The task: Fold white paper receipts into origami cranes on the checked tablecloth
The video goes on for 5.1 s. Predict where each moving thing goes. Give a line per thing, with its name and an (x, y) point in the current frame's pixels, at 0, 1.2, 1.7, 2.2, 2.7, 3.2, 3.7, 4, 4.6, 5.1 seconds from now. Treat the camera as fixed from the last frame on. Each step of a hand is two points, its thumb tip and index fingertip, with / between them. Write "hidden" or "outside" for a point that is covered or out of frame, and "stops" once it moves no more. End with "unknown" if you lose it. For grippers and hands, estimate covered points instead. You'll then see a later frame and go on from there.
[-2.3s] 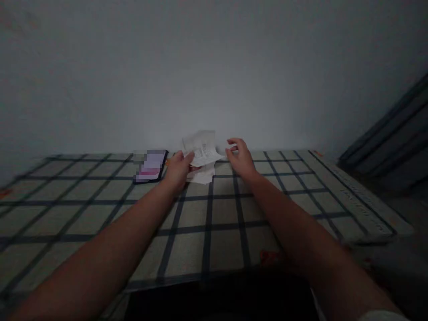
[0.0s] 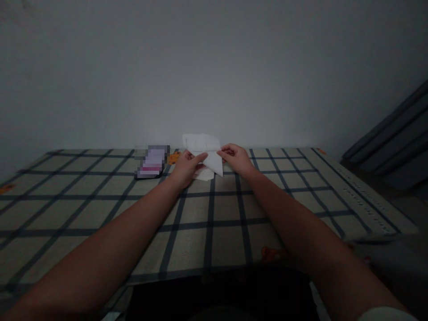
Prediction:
white paper receipt: (205, 150) (204, 150) (204, 149) (206, 148) (207, 148) (203, 149) (197, 146) (197, 146) (192, 145) (192, 145)
left hand: (207, 155)/(203, 149) (206, 154)/(207, 152) (204, 151)/(205, 153) (200, 149)/(199, 156) (201, 149)/(198, 155) (211, 159)/(210, 153) (205, 154)/(204, 151) stops
right hand: (218, 153)/(220, 152) (218, 152)/(217, 152) (218, 151)/(218, 152) (220, 149)/(219, 152) (221, 149)/(220, 152) (218, 151)/(217, 153) (216, 156)/(216, 159) (216, 156)/(216, 159) (215, 160)/(214, 161) (214, 161)/(214, 163)

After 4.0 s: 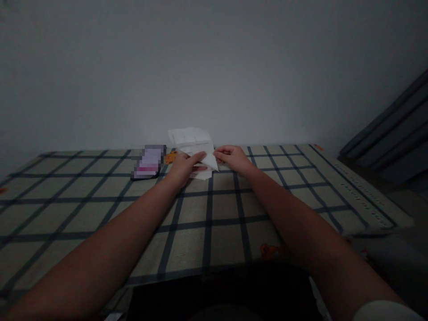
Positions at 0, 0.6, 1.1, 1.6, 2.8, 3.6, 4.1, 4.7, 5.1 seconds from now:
white paper receipt: (195, 144) (189, 143) (189, 143) (189, 144) (200, 151) (192, 145) (182, 144) (203, 156) (208, 165)
left hand: (207, 155)/(206, 152) (206, 154)/(203, 150) (205, 153)/(203, 151) (203, 150)/(198, 143) (211, 160)/(209, 151) (205, 153)/(199, 144) (199, 147)/(197, 143) (171, 135)/(202, 145) (208, 158)/(204, 153)
right hand: (214, 154)/(214, 157) (212, 158)/(212, 160) (212, 160)/(212, 161) (210, 164)/(214, 166) (215, 151)/(215, 149) (211, 157)/(212, 159) (211, 157)/(213, 158) (226, 143)/(230, 143) (223, 146)/(225, 145)

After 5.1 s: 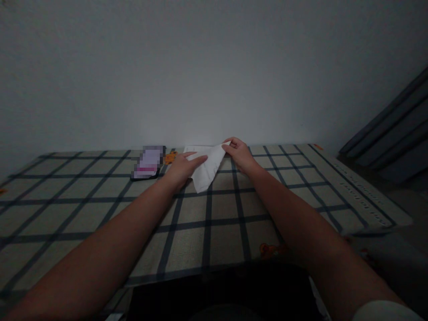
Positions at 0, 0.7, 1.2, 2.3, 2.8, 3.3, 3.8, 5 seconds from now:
left hand: (207, 158)/(203, 154) (209, 158)/(207, 155) (205, 153)/(205, 154) (204, 154)/(206, 159) (204, 156)/(206, 159) (207, 161)/(208, 164) (205, 157)/(206, 159) (205, 162)/(206, 167)
right hand: (221, 146)/(224, 145) (220, 144)/(221, 147) (224, 141)/(224, 143) (225, 140)/(226, 143) (227, 139)/(226, 140) (237, 132)/(234, 138) (219, 144)/(220, 149) (216, 149)/(217, 151)

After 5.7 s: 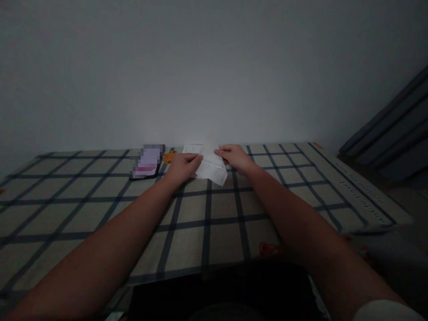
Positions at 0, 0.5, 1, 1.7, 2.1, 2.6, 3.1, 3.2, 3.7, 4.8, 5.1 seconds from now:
white paper receipt: (211, 164) (209, 160) (205, 155) (203, 150) (212, 160) (211, 172) (212, 175) (212, 175) (206, 168) (211, 169) (213, 173)
left hand: (203, 158)/(204, 162) (200, 155)/(202, 156) (196, 151)/(196, 159) (194, 150)/(193, 159) (203, 158)/(201, 167) (207, 159)/(204, 164) (208, 158)/(206, 160) (208, 158)/(206, 160) (201, 153)/(199, 154) (204, 153)/(203, 156) (208, 158)/(205, 156)
right hand: (214, 152)/(216, 157) (215, 153)/(214, 156) (215, 153)/(215, 156) (217, 151)/(221, 156) (218, 148)/(217, 151) (212, 157)/(212, 161) (209, 160)/(211, 162) (209, 159)/(211, 161) (213, 159)/(214, 161) (213, 154)/(213, 156) (210, 159)/(212, 162)

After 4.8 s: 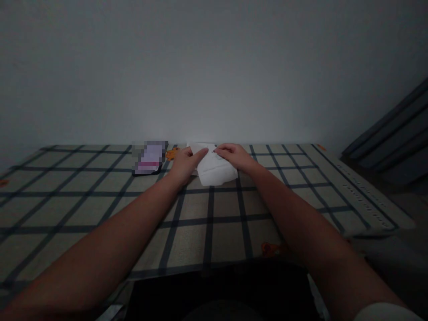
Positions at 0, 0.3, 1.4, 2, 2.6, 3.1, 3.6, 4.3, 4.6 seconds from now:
white paper receipt: (214, 167) (215, 171) (217, 168) (216, 173) (201, 159) (208, 162) (212, 147) (212, 156) (212, 159)
left hand: (207, 150)/(206, 153) (211, 156)/(208, 154) (188, 140)/(195, 145) (213, 158)/(211, 158) (191, 143)/(189, 143) (196, 145)/(194, 150) (200, 151)/(193, 130) (206, 150)/(206, 152) (203, 151)/(205, 147)
right hand: (216, 151)/(216, 154) (213, 157)/(215, 160) (217, 156)/(220, 159) (214, 157)/(215, 159) (222, 153)/(223, 155) (216, 156)/(219, 160) (222, 145)/(223, 149) (222, 145)/(223, 149) (227, 148)/(224, 144)

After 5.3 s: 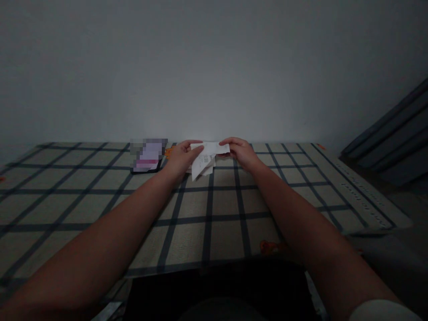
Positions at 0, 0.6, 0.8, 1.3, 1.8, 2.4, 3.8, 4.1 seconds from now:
white paper receipt: (207, 155) (209, 155) (209, 156) (208, 158) (207, 158) (207, 158) (206, 164) (206, 162)
left hand: (206, 148)/(204, 145) (208, 149)/(208, 148) (207, 149)/(207, 149) stops
right hand: (226, 146)/(222, 143) (219, 148)/(219, 148) (219, 147)/(219, 148) (219, 147)/(220, 149) (218, 148)/(219, 150) (220, 145)/(221, 149) (214, 152)/(213, 154) (216, 151)/(215, 152)

